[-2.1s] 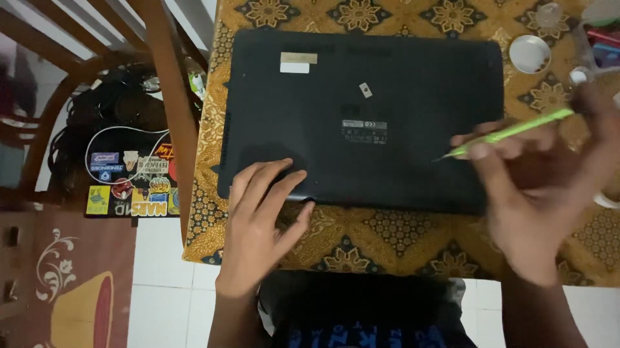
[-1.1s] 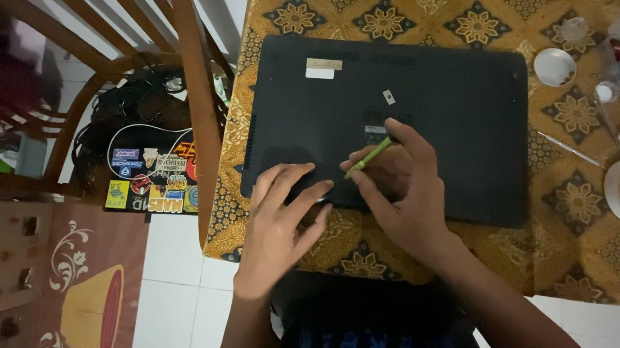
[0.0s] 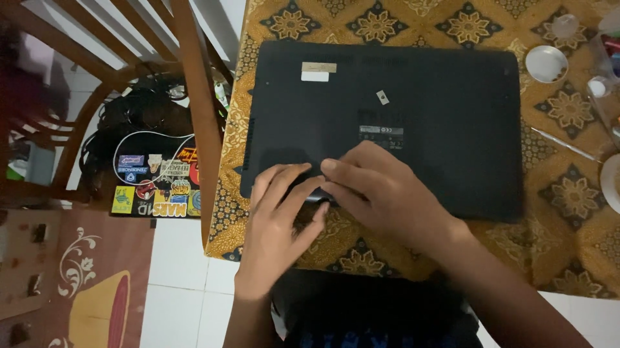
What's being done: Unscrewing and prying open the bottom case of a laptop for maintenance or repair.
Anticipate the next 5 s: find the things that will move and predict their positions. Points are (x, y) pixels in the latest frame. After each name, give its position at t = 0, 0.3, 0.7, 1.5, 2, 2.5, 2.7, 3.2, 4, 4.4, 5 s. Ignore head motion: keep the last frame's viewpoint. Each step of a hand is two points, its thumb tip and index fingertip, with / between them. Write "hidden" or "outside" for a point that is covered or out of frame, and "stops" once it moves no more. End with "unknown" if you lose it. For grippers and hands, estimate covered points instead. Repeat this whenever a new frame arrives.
green precision screwdriver: (344, 172) (347, 167) (348, 166) (347, 164) (347, 169) (351, 166) (344, 171) (347, 159) (271, 150) (268, 154) (264, 162)
left hand: (323, 202)/(323, 179) (323, 199)/(321, 179) (275, 182)/(278, 167) (253, 187)/(264, 168) (251, 188)/(262, 170) (251, 190)/(261, 171) (248, 192)/(261, 172) (234, 208)/(244, 176) (228, 207)/(227, 178) (238, 188)/(230, 175) (241, 187)/(234, 176)
right hand: (329, 188)/(323, 159) (338, 183)/(339, 150) (339, 182)/(340, 152) (348, 186)/(351, 133) (347, 188)/(339, 156) (336, 185)/(348, 145) (349, 191)/(340, 138) (340, 182)/(353, 132) (261, 174)/(275, 117) (261, 176)/(273, 123) (259, 183)/(265, 139)

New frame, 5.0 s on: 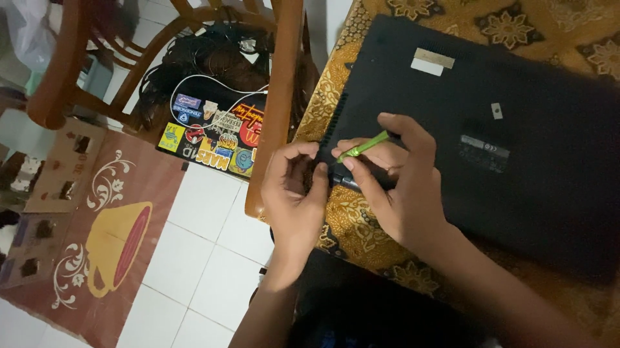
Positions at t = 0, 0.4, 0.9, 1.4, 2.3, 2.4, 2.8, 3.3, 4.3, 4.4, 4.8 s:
green precision screwdriver: (366, 146) (364, 150) (357, 158) hidden hidden hidden (337, 162) hidden hidden (337, 161) hidden
right hand: (349, 166)/(379, 122) (349, 168)/(375, 131) (346, 178)/(367, 140) (325, 174)/(330, 152) (329, 171)/(325, 167) (323, 169)/(335, 149) (323, 170)/(336, 143) (323, 175)/(321, 166) (323, 172)/(335, 150) (326, 169)/(338, 140) (324, 175)/(330, 153)

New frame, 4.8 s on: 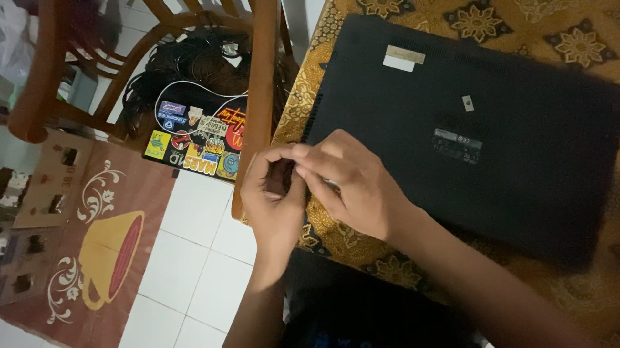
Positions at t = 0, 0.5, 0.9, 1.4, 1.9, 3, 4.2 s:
right hand: (301, 174)/(300, 152) (303, 173)/(305, 147) (303, 174)/(300, 154) (305, 170)/(306, 140) (306, 172)/(307, 142) (304, 173)/(307, 143) (307, 166)/(320, 124)

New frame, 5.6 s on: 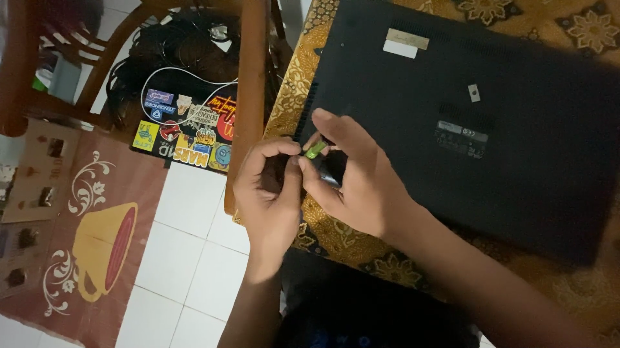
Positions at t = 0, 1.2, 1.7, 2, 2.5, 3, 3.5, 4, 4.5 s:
green precision screwdriver: (315, 149) (307, 159) (308, 160) (292, 169) (295, 163) (298, 158) (303, 157) hidden hidden
left hand: (293, 157)/(298, 150) (274, 166)/(297, 154) (268, 167)/(291, 153) (268, 168)/(290, 154) (266, 171)/(289, 154) (266, 171)/(291, 153) (267, 169)/(291, 148) (265, 168)/(284, 149) (270, 170)/(290, 153)
right hand: (303, 165)/(319, 120) (303, 171)/(303, 138) (298, 167)/(304, 141) (297, 175)/(287, 156) (290, 175)/(266, 164) (307, 172)/(283, 133) (302, 171)/(279, 128) (296, 171)/(274, 143) (298, 165)/(285, 135)

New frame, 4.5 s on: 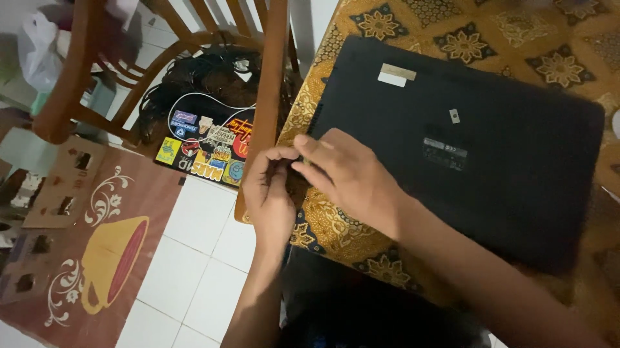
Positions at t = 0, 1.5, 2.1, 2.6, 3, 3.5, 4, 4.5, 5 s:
right hand: (304, 166)/(294, 137) (304, 169)/(287, 139) (310, 170)/(292, 152) (299, 167)/(304, 134) (310, 173)/(298, 134) (309, 178)/(295, 137) (310, 171)/(290, 128) (313, 177)/(294, 136) (306, 171)/(302, 136)

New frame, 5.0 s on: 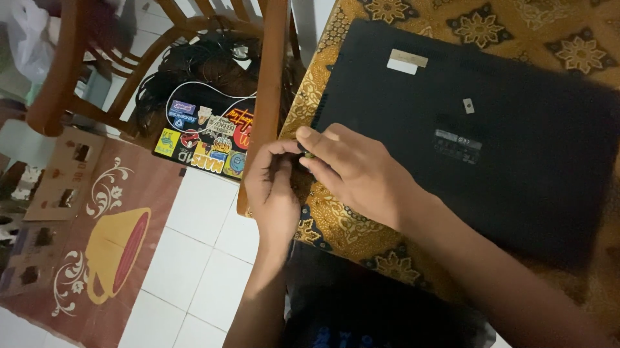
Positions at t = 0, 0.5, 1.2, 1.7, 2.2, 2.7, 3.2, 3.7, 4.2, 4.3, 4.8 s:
green precision screwdriver: (307, 153) (307, 148) (397, 107) (541, 196) outside outside outside outside outside outside outside
left hand: (283, 161)/(300, 153) (284, 163)/(300, 151) (281, 163)/(297, 150) (291, 165)/(302, 150) (307, 161)/(300, 146) stops
right hand: (310, 165)/(307, 130) (319, 170)/(304, 122) (360, 127)/(369, 116) unknown

